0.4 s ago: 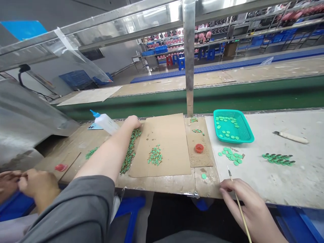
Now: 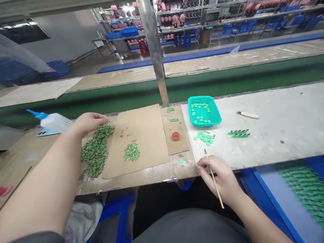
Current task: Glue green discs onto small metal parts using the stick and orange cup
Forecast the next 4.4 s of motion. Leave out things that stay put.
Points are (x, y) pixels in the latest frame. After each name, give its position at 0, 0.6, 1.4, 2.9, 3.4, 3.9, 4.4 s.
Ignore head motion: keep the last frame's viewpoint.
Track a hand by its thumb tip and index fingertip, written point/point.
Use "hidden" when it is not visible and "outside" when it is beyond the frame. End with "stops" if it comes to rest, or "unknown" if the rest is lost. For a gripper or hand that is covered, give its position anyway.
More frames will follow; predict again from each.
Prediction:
wooden stick with needle tip: (214, 179) (207, 177) (208, 154) (198, 146) (190, 147) (192, 149) (188, 150)
small green and gold metal figure: hidden (180, 165) (181, 157) (184, 158) (187, 158) hidden hidden
left hand: (120, 114)/(119, 117) (179, 159)/(172, 168) (181, 157)/(177, 159) (182, 162)/(184, 160) stops
right hand: (202, 167)/(200, 170) (182, 168)/(183, 175) (207, 151)/(200, 145) (198, 150)/(194, 153) (190, 151)/(189, 155) (191, 152)/(187, 155) (188, 155)/(183, 155)

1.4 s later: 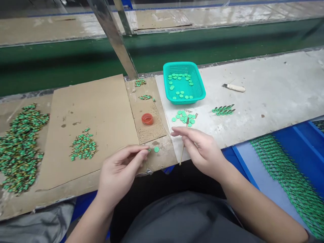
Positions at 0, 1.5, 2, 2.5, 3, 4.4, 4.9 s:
wooden stick with needle tip: (184, 143) (172, 132) (162, 134) (163, 137) (159, 140) (162, 138) (151, 141)
small green and gold metal figure: (149, 149) (156, 149) (158, 149) hidden hidden hidden hidden
left hand: (148, 150)/(146, 151) (153, 153)/(155, 151) stops
right hand: (184, 139)/(174, 132) (171, 139)/(166, 142) (161, 141)/(161, 146) (162, 143)/(156, 147) (158, 146)/(152, 147) (159, 146)/(154, 147) (155, 148)/(147, 149)

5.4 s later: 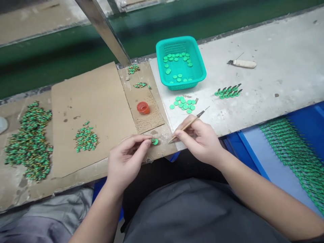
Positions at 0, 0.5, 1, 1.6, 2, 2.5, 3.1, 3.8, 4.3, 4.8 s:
wooden stick with needle tip: (188, 125) (184, 130) (204, 144) (256, 150) (260, 149) (238, 143) (223, 151) (169, 101) (137, 94) (135, 93)
green disc: (155, 142) (137, 183) (183, 128) (206, 107) (215, 99) stops
small green and gold metal figure: (152, 140) (135, 169) (180, 125) (216, 88) (219, 96) stops
green disc: (189, 111) (189, 111) (189, 111) hidden hidden hidden (169, 136) (148, 144) (152, 144) (152, 144)
left hand: (150, 140)/(151, 140) (126, 168)/(139, 165) (183, 126)/(176, 124) (222, 89)/(214, 92) (223, 90)/(215, 90) (179, 114)/(179, 112) (166, 138)/(171, 134) (146, 158)/(154, 148) (148, 162)/(151, 153) (148, 160)/(150, 151)
right hand: (174, 133)/(179, 136) (173, 136)/(178, 139) (196, 146)/(196, 148) (250, 148)/(246, 153) (256, 146)/(247, 151) (236, 143)/(225, 144) (219, 146)/(216, 127) (156, 101)/(157, 107) (126, 100)/(133, 110) (126, 101)/(132, 110)

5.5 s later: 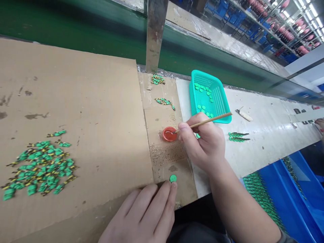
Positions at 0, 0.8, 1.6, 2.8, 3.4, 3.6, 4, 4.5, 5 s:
wooden stick with needle tip: (201, 123) (235, 217) (232, 210) (204, 119) (198, 121) (200, 121) (247, 218) (233, 220) (231, 218)
left hand: (169, 204)/(174, 189) (167, 212)/(174, 192) (167, 211)/(175, 192) (168, 208)/(173, 192) (168, 206)/(173, 189) (168, 206)/(173, 190) (168, 212)/(174, 193) (168, 213)/(175, 191) (167, 215)/(174, 194)
right hand: (180, 124)/(185, 137) (186, 193)/(191, 195) (184, 190)/(187, 193) (177, 126)/(181, 139) (175, 128)/(179, 141) (176, 127)/(180, 140) (192, 183)/(190, 187) (186, 190)/(185, 195) (184, 189)/(184, 195)

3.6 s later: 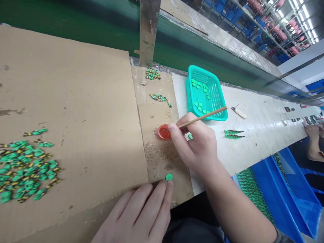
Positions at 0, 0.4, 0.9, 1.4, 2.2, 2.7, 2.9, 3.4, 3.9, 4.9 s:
wooden stick with needle tip: (197, 119) (243, 217) (229, 218) (227, 216) (212, 120) (197, 116) (198, 116) (233, 223) (227, 213) (238, 205)
left hand: (163, 206)/(169, 189) (163, 212)/(170, 192) (164, 213)/(171, 190) (162, 215)/(170, 193) (160, 209)/(170, 189) (163, 207)/(170, 189) (163, 207)/(170, 190) (163, 212)/(170, 194) (162, 212)/(170, 193) (163, 205)/(170, 190)
right hand: (172, 125)/(176, 138) (188, 182)/(186, 186) (182, 189)/(181, 195) (180, 188)/(180, 195) (178, 126)/(183, 139) (169, 125)/(174, 138) (169, 124)/(174, 138) (185, 191)/(184, 195) (180, 188)/(180, 195) (197, 182)/(196, 179)

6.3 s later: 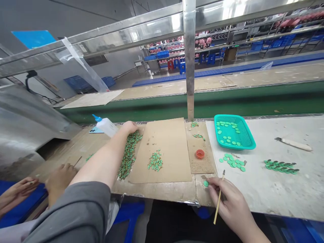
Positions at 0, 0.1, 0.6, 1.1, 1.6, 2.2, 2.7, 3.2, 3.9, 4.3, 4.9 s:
wooden stick with needle tip: (219, 197) (220, 197) (236, 220) (252, 222) (244, 175) (235, 168) (235, 170) (216, 162) (217, 160) (215, 161) (206, 161)
small green and gold metal figure: hidden hidden (193, 188) (221, 207) (208, 178) (208, 177) (209, 178) (212, 178) stops
left hand: (147, 135)/(143, 131) (147, 132)/(143, 128) (189, 186)/(193, 169) (221, 212)/(220, 212) (209, 179)/(203, 179) (206, 178)/(204, 177) (208, 179)/(206, 179) (209, 180)/(211, 179) (209, 181)/(211, 179) stops
right hand: (211, 187)/(208, 185) (212, 187)/(208, 185) (209, 195)/(206, 194) (223, 202)/(219, 212) (241, 180)/(230, 170) (233, 171)/(234, 174) (234, 176)/(236, 180) (214, 171)/(216, 176) (214, 169)/(217, 174) (214, 171)/(215, 176) (211, 172)/(209, 175)

